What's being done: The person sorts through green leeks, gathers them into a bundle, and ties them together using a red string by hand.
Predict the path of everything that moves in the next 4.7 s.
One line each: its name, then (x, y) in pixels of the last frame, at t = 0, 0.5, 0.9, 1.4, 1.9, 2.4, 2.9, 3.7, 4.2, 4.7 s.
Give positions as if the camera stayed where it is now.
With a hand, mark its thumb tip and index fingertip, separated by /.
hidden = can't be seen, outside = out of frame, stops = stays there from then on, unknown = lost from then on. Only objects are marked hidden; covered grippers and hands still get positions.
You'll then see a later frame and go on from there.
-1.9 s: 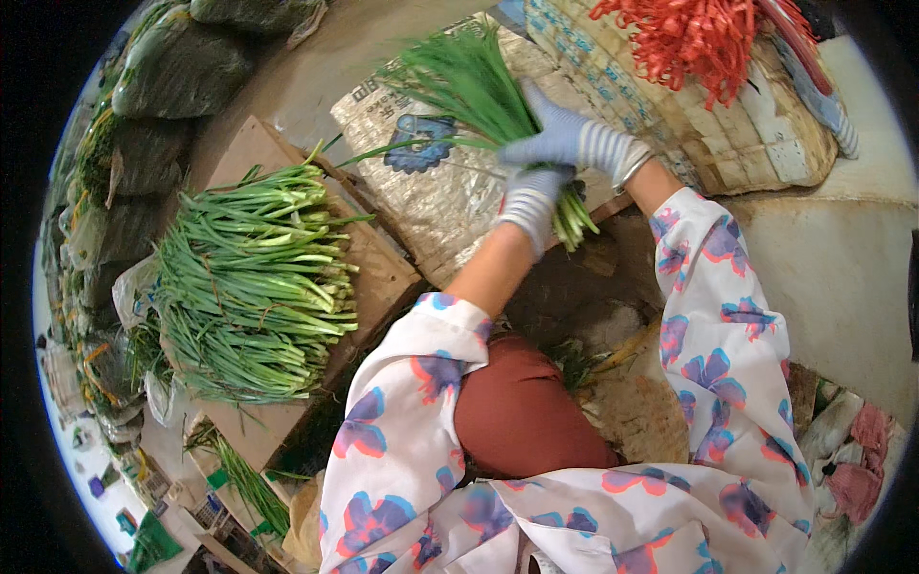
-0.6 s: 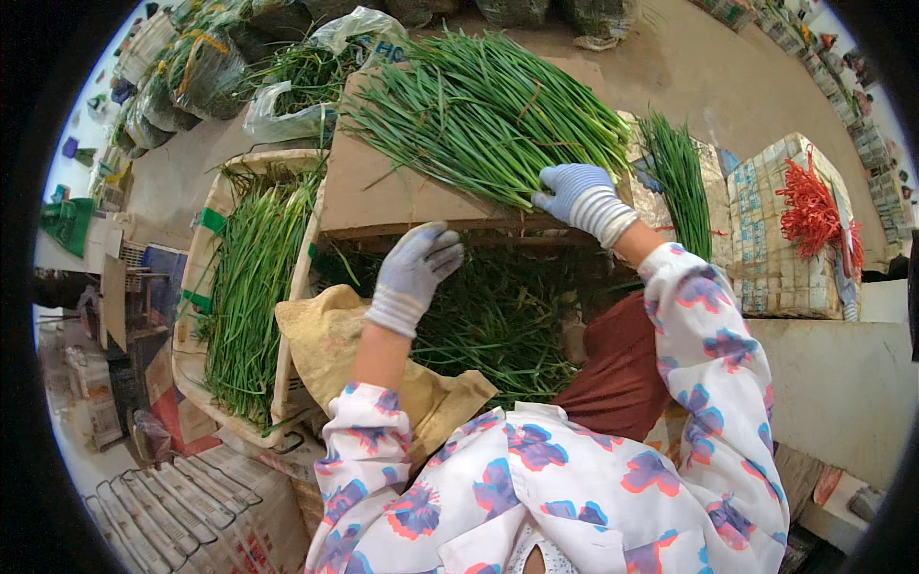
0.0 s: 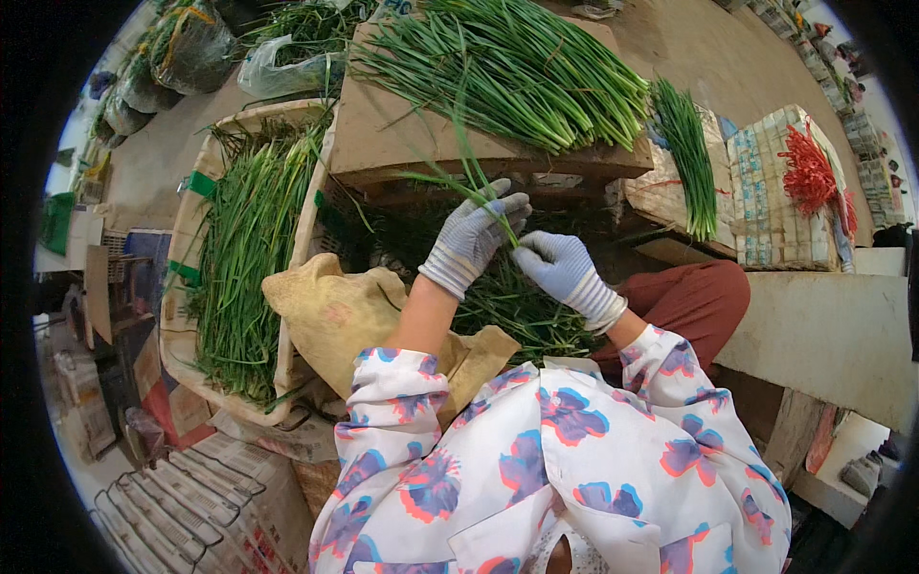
bunch of green leeks: (471, 184) (399, 166) (432, 163) (469, 179) (386, 169) (437, 166) (382, 171) (418, 167) (410, 159) (346, 176)
left hand: (499, 204)/(509, 188) (393, 159)/(397, 140) (475, 175)/(490, 173) (496, 200)/(510, 197) (393, 181)/(417, 164) (482, 183)/(506, 182) (447, 179)/(459, 169) (466, 185)/(467, 178) (466, 177)/(478, 174) (410, 170)/(413, 171)
right hand: (519, 255)/(520, 248) (570, 237)/(563, 218) (550, 156)/(559, 153) (506, 236)/(501, 231) (574, 270)/(572, 252) (543, 222)/(553, 217) (552, 151)/(557, 146) (556, 274)/(550, 271) (555, 150)/(565, 141) (558, 195)/(561, 184)

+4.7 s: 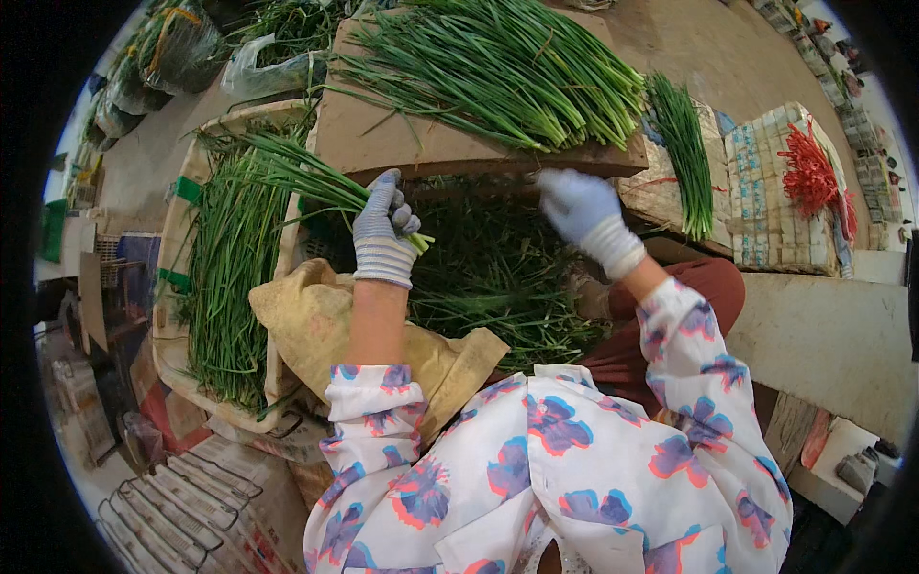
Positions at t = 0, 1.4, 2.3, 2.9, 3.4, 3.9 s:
bunch of green leeks: (327, 184) (428, 167) (392, 214) (369, 179) (387, 162) (386, 157)
left hand: (392, 176)/(397, 176) (478, 207)/(478, 207) (472, 210)/(472, 201) (407, 191)/(418, 177) (435, 181)/(452, 182) (438, 177)/(447, 181)
right hand: (547, 198)/(551, 187) (500, 231)/(498, 228) (539, 214)/(534, 214) (563, 236)/(566, 217) (537, 213)/(547, 205) (557, 139)/(564, 124)

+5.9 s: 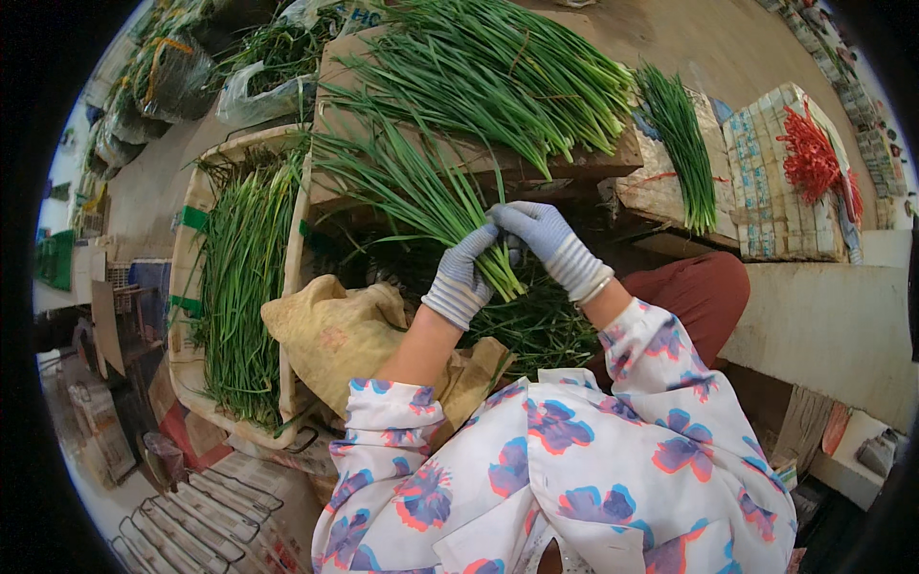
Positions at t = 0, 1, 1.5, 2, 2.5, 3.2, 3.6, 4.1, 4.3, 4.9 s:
bunch of green leeks: (428, 198) (429, 185) (391, 183) (425, 176) (419, 184) (421, 179) (380, 173) (397, 180) (411, 181) (408, 180)
left hand: (485, 229)/(491, 223) (487, 227)/(484, 214) (448, 204)/(443, 198) (476, 211)/(484, 203) (474, 219)/(473, 211) (467, 224)/(461, 204) (424, 205)/(424, 187) (447, 209)/(445, 208) (458, 211)/(455, 207) (446, 204)/(452, 205)
right hand: (505, 211)/(497, 214) (506, 246)/(504, 241) (533, 196)/(546, 182) (543, 183)/(548, 178) (518, 241)/(513, 236) (497, 249)/(495, 251) (541, 146)/(552, 136) (536, 256)/(525, 240) (512, 240)/(503, 235) (570, 307)/(570, 295)

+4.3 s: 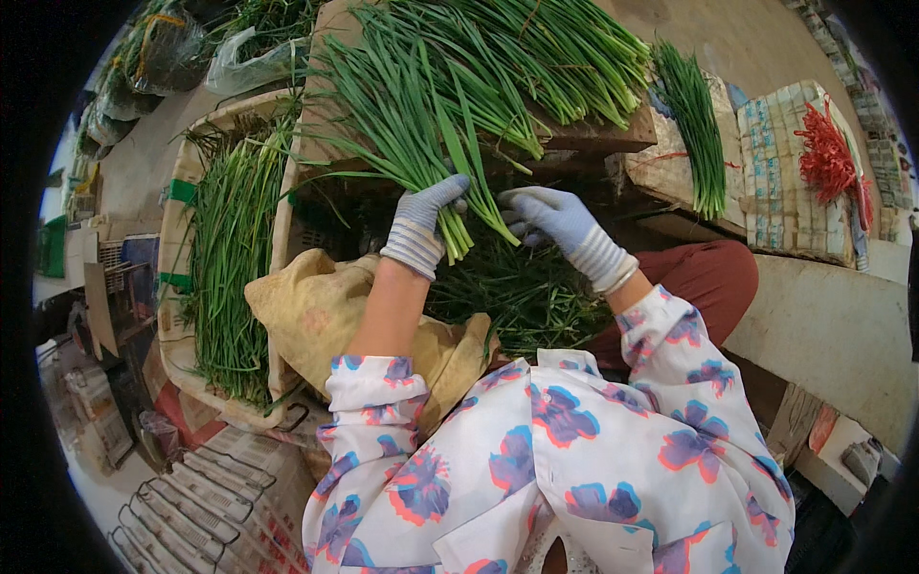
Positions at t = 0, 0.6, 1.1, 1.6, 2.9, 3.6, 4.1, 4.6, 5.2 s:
bunch of green leeks: (409, 143) (407, 143) (385, 142) (353, 146) (386, 152) (392, 152) (408, 146) (435, 131) (701, 63)
left hand: (460, 177)/(456, 172) (446, 169)/(453, 170) (425, 184)/(439, 158) (417, 168)/(420, 152) (441, 173)/(440, 172) (458, 170)/(465, 166) (473, 159)/(497, 149) (505, 192)/(533, 170) (490, 197)/(485, 188)
right hand: (517, 211)/(507, 205) (574, 284)/(575, 271) (519, 162)/(526, 148) (606, 77)/(606, 65) (574, 310)/(569, 302) (504, 243)/(491, 224) (549, 265)/(544, 223) (491, 211)/(491, 121) (719, 120)/(737, 94)

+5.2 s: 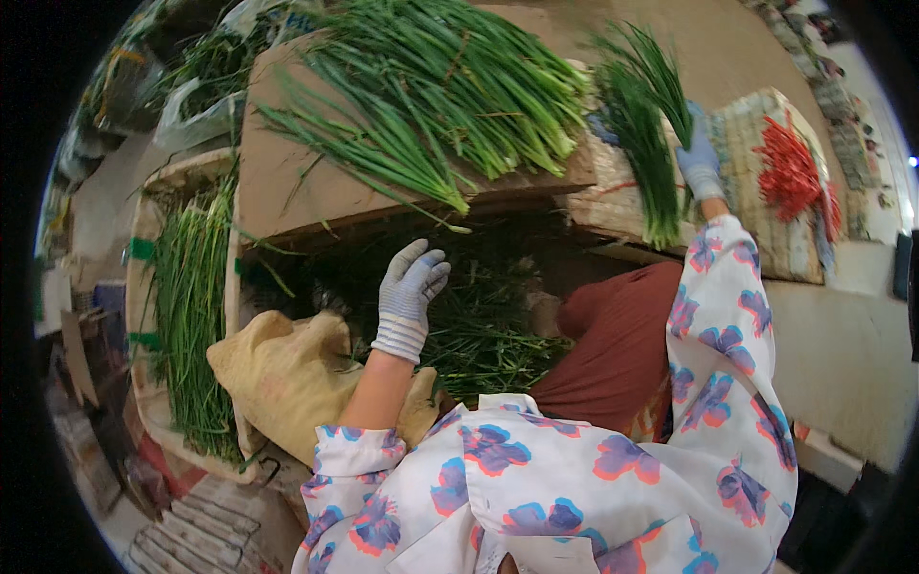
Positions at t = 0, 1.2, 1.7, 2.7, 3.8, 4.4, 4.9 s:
bunch of green leeks: (661, 86) (668, 151) stops
small bunch of green leeks: hidden (410, 151) (370, 207) (388, 218) (371, 218) (398, 230) (344, 223)
left hand: (430, 256)/(427, 243) (484, 299)/(472, 315) (399, 229)/(408, 221) (411, 231)/(431, 220) (399, 232)/(415, 219) (410, 242)/(437, 248) (381, 228)/(394, 226)
right hand: (680, 145)/(700, 115) (452, 214)/(480, 209) (436, 271)/(435, 264) (449, 276)/(440, 264) (475, 304)/(475, 265) (475, 218)/(499, 217) (481, 252)/(481, 286)

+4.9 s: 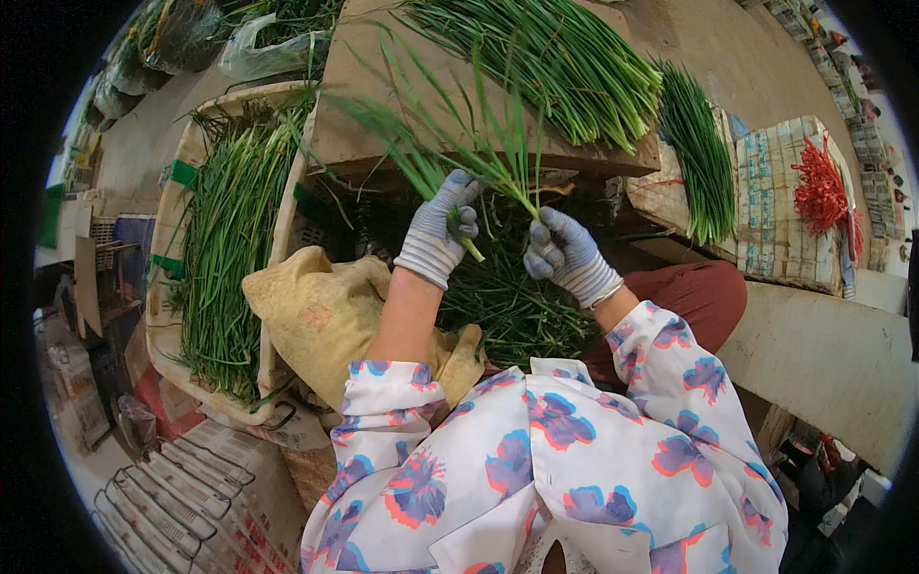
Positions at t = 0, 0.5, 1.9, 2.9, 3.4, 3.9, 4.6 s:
small bunch of green leeks: (419, 165) (453, 158) (415, 166) (422, 184) (447, 231) (378, 110) (381, 105)
left hand: (457, 174)/(467, 177) (471, 186)/(474, 185) (454, 178)/(462, 176) (472, 223)/(467, 212) (441, 294)/(431, 291) (466, 154)/(478, 160) (429, 114)/(442, 115)
right hand: (554, 207)/(551, 237) (519, 227)/(513, 217) (576, 290)/(560, 287) (515, 197)/(507, 195) (596, 140)/(582, 139) (468, 216)/(474, 194) (582, 123)/(585, 143)

